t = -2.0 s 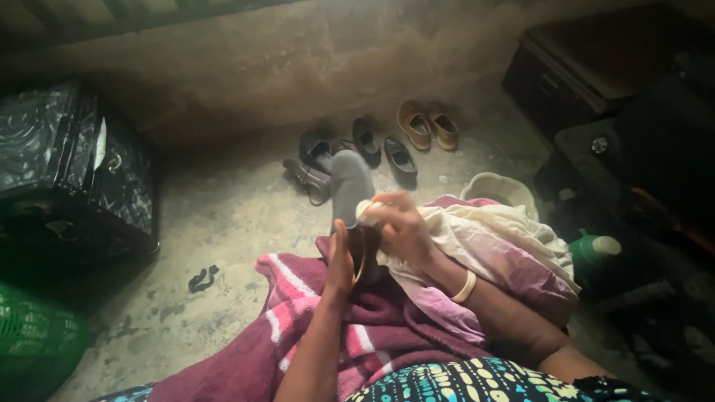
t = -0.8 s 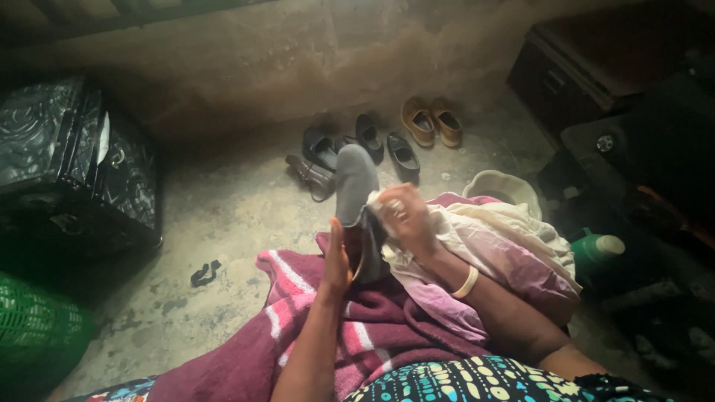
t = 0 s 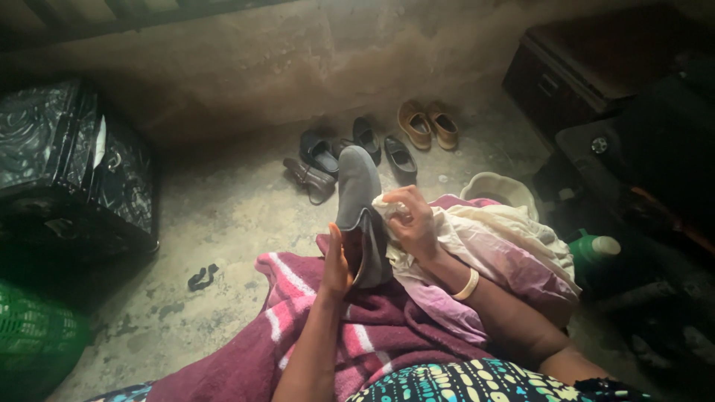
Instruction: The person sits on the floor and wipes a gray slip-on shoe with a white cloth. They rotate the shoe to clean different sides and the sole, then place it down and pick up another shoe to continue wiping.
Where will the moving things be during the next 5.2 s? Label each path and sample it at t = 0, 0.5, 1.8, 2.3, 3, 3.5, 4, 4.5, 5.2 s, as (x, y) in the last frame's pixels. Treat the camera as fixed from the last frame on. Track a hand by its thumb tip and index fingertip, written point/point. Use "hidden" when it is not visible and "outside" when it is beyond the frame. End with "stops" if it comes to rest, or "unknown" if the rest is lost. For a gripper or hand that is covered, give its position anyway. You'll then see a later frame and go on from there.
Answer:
left hand: (332, 227)/(362, 211) (316, 219)/(345, 207) (346, 220)/(371, 227) (348, 214)/(379, 225) (351, 216)/(377, 218) (351, 222)/(376, 218) (349, 220)/(372, 217) (344, 215)/(369, 209) (339, 215)/(368, 209)
right hand: (392, 219)/(382, 203) (381, 234)/(369, 224) (376, 229)/(365, 218) (359, 241)/(360, 236) (359, 233)/(363, 223) (360, 235)/(363, 226) (361, 255)/(356, 247) (356, 234)/(357, 227) (364, 234)/(360, 221)

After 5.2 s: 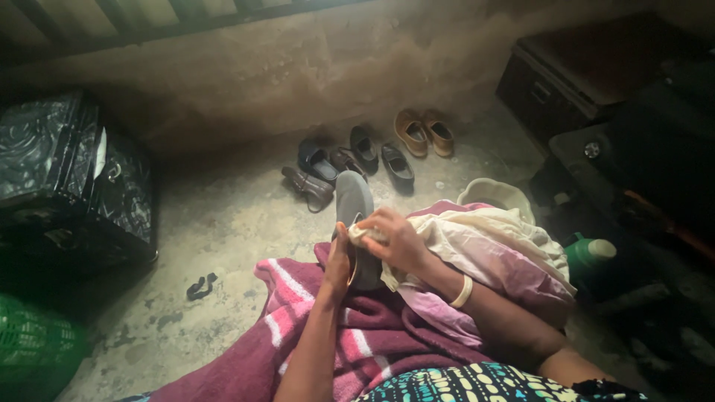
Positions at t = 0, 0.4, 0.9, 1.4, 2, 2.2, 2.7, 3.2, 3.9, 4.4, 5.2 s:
gray slip-on shoe: (355, 217) (350, 222) (347, 224) (343, 224) (343, 227) (346, 226) (341, 221) (353, 227) (361, 225) (363, 227) (364, 244)
left hand: (339, 221)/(367, 216) (331, 218)/(342, 221) (330, 208)/(332, 225) (311, 222)/(339, 212) (311, 220)/(343, 216) (324, 216)/(330, 225) (362, 214)/(357, 225) (339, 222)/(358, 247) (332, 224)/(359, 230) (332, 223)/(366, 234) (346, 223)/(374, 240)
right hand: (364, 240)/(360, 227) (356, 262)/(352, 254) (358, 267)/(355, 259) (354, 274)/(351, 266) (358, 274)/(359, 267) (362, 248)/(361, 236) (366, 260)/(360, 251) (363, 276)/(359, 271) (349, 268)/(349, 266) (349, 274)/(349, 269) (358, 247)/(360, 240)

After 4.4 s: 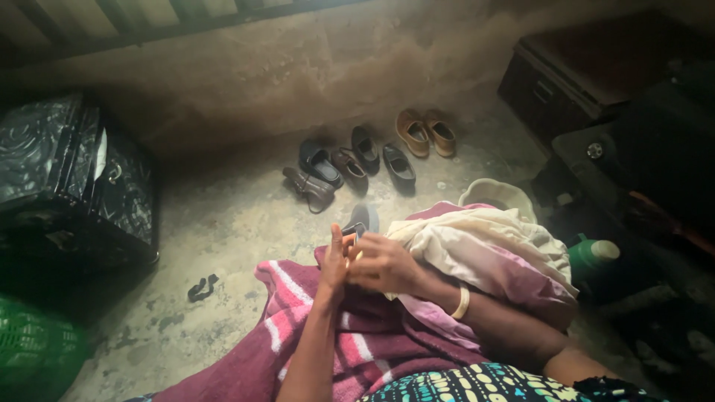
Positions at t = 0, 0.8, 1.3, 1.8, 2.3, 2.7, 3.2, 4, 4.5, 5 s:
gray slip-on shoe: (362, 228) (364, 245) (364, 247) (364, 261) (361, 242) (358, 252) (356, 254) (368, 246) (365, 246) (350, 248)
left hand: (331, 225)/(365, 235) (345, 225)/(374, 241) (347, 240)/(358, 231) (355, 235)/(360, 255) (370, 239)/(368, 241) (358, 236)/(368, 239) (356, 234)/(367, 238) (391, 266)/(378, 248) (389, 263)/(375, 245) (386, 253)/(373, 237)
right hand: (348, 275)/(349, 271) (358, 249)/(359, 242) (354, 257)/(357, 251) (369, 254)/(361, 239) (380, 213)/(384, 187) (359, 242)/(355, 227) (360, 243)/(354, 237) (378, 220)/(373, 223) (374, 221)/(371, 218) (365, 242)/(364, 237)

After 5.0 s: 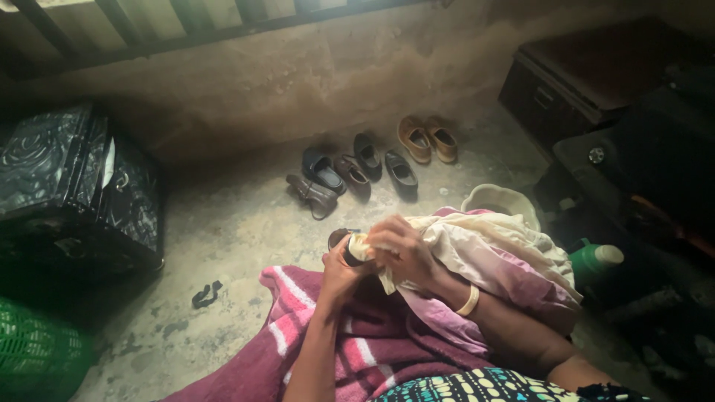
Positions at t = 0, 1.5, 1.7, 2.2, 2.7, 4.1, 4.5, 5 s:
left hand: (388, 258)/(375, 243) (390, 261)/(377, 246) (385, 260)/(372, 243) (387, 265)/(371, 241) (382, 268)/(369, 240) (390, 275)/(378, 254) (389, 273)/(377, 252) (379, 265)/(370, 244)
right hand: (367, 248)/(366, 243) (362, 254)/(366, 245) (365, 249)/(367, 240) (371, 248)/(368, 244) (369, 253)/(365, 250) (376, 233)/(374, 231) (369, 246)/(368, 241) (366, 250)/(364, 247)

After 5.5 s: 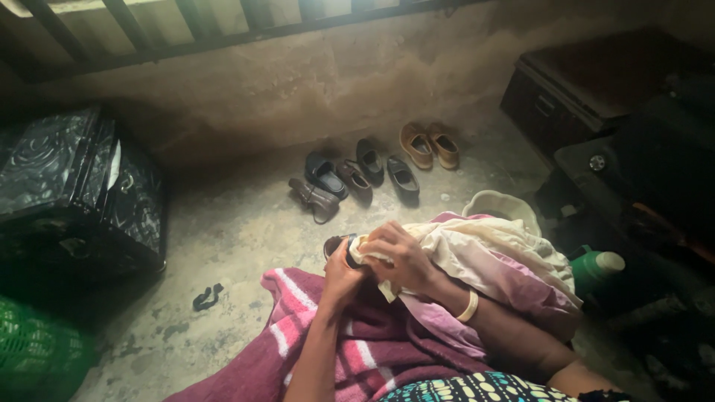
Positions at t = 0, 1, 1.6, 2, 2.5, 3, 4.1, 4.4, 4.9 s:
gray slip-on shoe: (351, 256) (357, 247) (355, 240) (356, 252) (355, 248) (355, 235) stops
left hand: (375, 264)/(365, 243) (374, 266)/(366, 240) (390, 272)/(375, 231) (389, 278)/(378, 239) (386, 274)/(376, 238) (387, 273)/(373, 233) (384, 269)/(373, 235) stops
right hand: (365, 256)/(361, 252) (375, 234)/(375, 223) (383, 230)/(382, 216) (372, 246)/(366, 232) (369, 249)/(363, 235) (373, 244)/(368, 231) (370, 243)/(368, 231) (379, 233)/(379, 218) (377, 236)/(376, 223)

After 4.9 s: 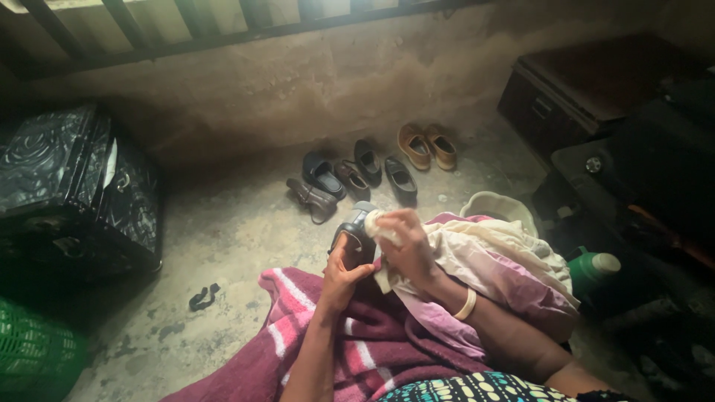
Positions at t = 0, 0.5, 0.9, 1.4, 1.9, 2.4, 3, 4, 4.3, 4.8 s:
right hand: (377, 236)/(375, 223) (373, 242)/(369, 230) (368, 253)/(360, 246) (369, 249)/(364, 237) (369, 247)/(366, 235) (372, 239)/(371, 227) (370, 247)/(367, 234) (375, 237)/(375, 224) (365, 260)/(356, 248) (362, 265)/(356, 249)

